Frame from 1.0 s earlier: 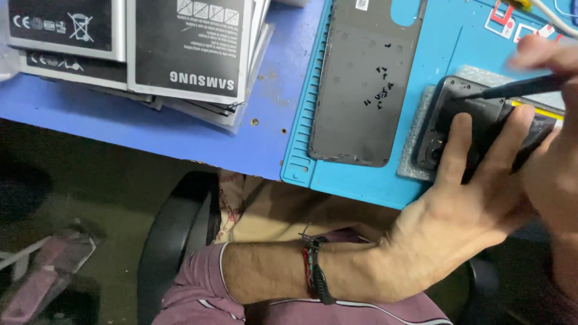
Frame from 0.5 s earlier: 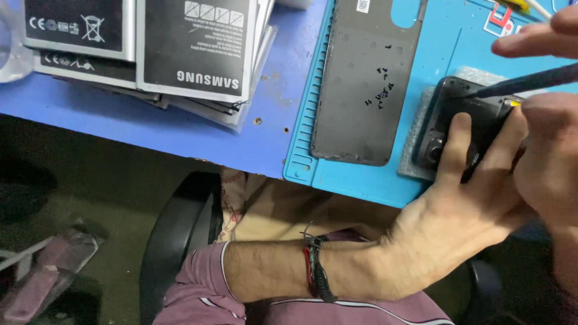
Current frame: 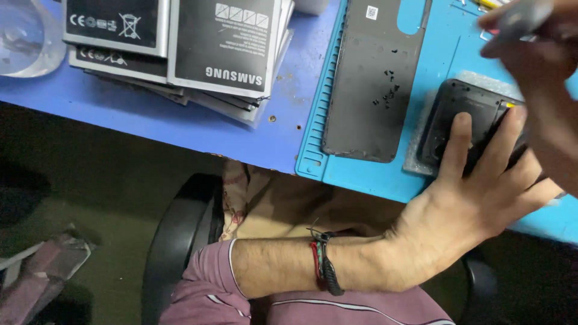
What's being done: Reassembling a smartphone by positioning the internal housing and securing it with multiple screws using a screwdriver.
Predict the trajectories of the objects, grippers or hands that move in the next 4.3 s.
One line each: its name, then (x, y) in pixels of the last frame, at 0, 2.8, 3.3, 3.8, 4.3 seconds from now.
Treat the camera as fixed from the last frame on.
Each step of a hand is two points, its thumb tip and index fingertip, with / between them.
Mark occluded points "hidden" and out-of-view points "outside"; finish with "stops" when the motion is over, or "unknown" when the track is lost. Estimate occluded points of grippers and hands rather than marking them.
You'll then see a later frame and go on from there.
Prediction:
dark blue precision screwdriver: (518, 22) (528, 100) (543, 104) (561, 108) (513, 106)
left hand: (529, 177)/(574, 158) (523, 197)/(571, 168) (520, 198)/(569, 167) (525, 190)/(570, 163) (518, 184)/(570, 166)
right hand: (483, 40)/(460, 46) (546, 94)/(538, 86) unknown

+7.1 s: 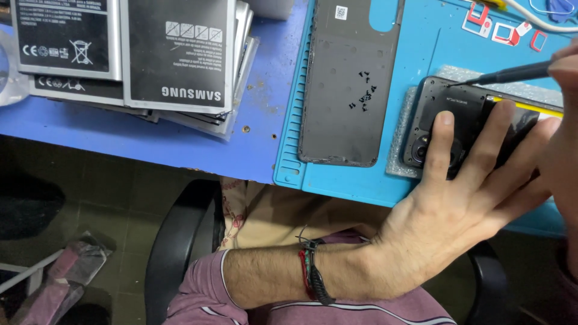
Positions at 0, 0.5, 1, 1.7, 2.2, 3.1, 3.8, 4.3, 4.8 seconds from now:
dark blue precision screwdriver: (519, 73) (511, 75) (513, 69) (502, 72) (405, 83) outside (514, 138) (529, 128) (545, 119)
left hand: (522, 192)/(567, 156) (517, 185)/(558, 159) (521, 184)/(563, 156) (507, 181)/(553, 155) (504, 180)/(565, 156) (515, 178)/(577, 156) (508, 186)/(571, 164) (524, 188)/outside (523, 188)/(573, 160)
right hand: (563, 89)/(558, 86) (543, 66)/(512, 65) (547, 63)/(523, 55) (540, 53)/(514, 73) (406, 51)/(373, 62) (552, 92)/(537, 78) (534, 118)/(488, 94) unknown

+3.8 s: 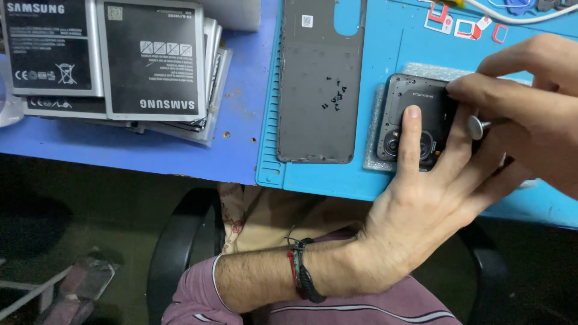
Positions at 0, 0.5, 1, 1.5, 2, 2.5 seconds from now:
dark blue precision screwdriver: (488, 125) (503, 115) (518, 105) (512, 100) (515, 97) (519, 93)
left hand: (487, 172)/(539, 146) (502, 174)/(546, 144) (501, 173)/(541, 142) (509, 172)/(539, 138) (514, 172)/(542, 135) (506, 172)/(544, 138)

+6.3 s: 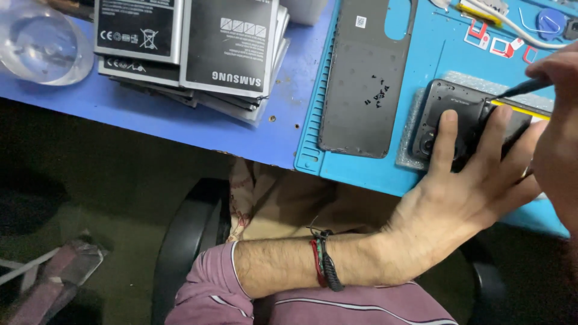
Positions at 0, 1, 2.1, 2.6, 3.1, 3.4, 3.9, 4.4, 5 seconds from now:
dark blue precision screwdriver: (527, 88) hidden hidden hidden (491, 120) (485, 125) (494, 127) (503, 131) (487, 126)
left hand: (509, 180)/(555, 155) (507, 170)/(555, 154) (510, 174)/(550, 154) (507, 174)/(529, 146) (510, 167)/(524, 142) (507, 166)/(520, 138) (512, 170)/(535, 138) (512, 166)/(534, 131) (496, 175)/(514, 144)
right hand: (563, 63)/(530, 71) (529, 70)/(534, 47) unknown

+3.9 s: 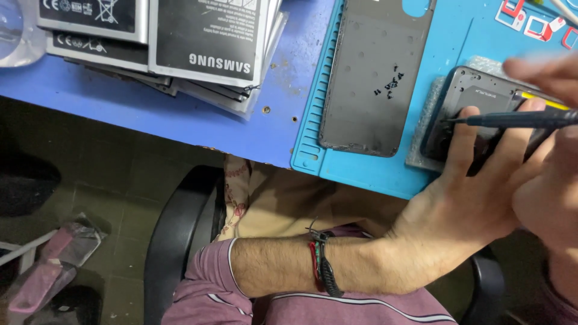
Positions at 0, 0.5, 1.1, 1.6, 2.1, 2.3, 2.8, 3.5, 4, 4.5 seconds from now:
dark blue precision screwdriver: (519, 120) (520, 121) (513, 119) (510, 111) (480, 75) (467, 58) (430, 80) outside outside (554, 202)
left hand: (538, 170)/(570, 135) (538, 165)/(568, 126) (517, 174)/(541, 140) (506, 173)/(524, 151) (532, 174)/(568, 159) (498, 178)/(573, 162) (496, 180)/(545, 163) (530, 189)/outside (523, 189)/outside (522, 185)/outside
right hand: (546, 127)/(531, 113) (565, 139)/(543, 118) (502, 131)/(498, 134) (518, 97)/(504, 103) unknown

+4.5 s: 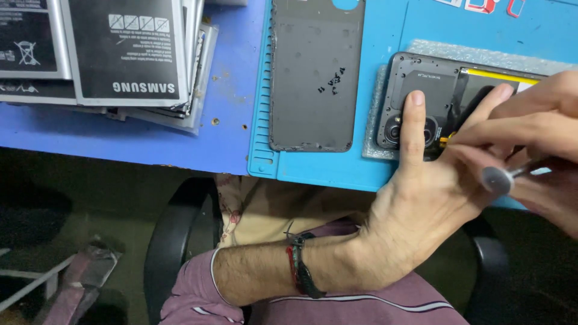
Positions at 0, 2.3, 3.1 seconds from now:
dark blue precision screwdriver: (515, 174) hidden (509, 155)
left hand: (490, 160)/(552, 127) (511, 162)/(559, 134) (523, 159)/(555, 119)

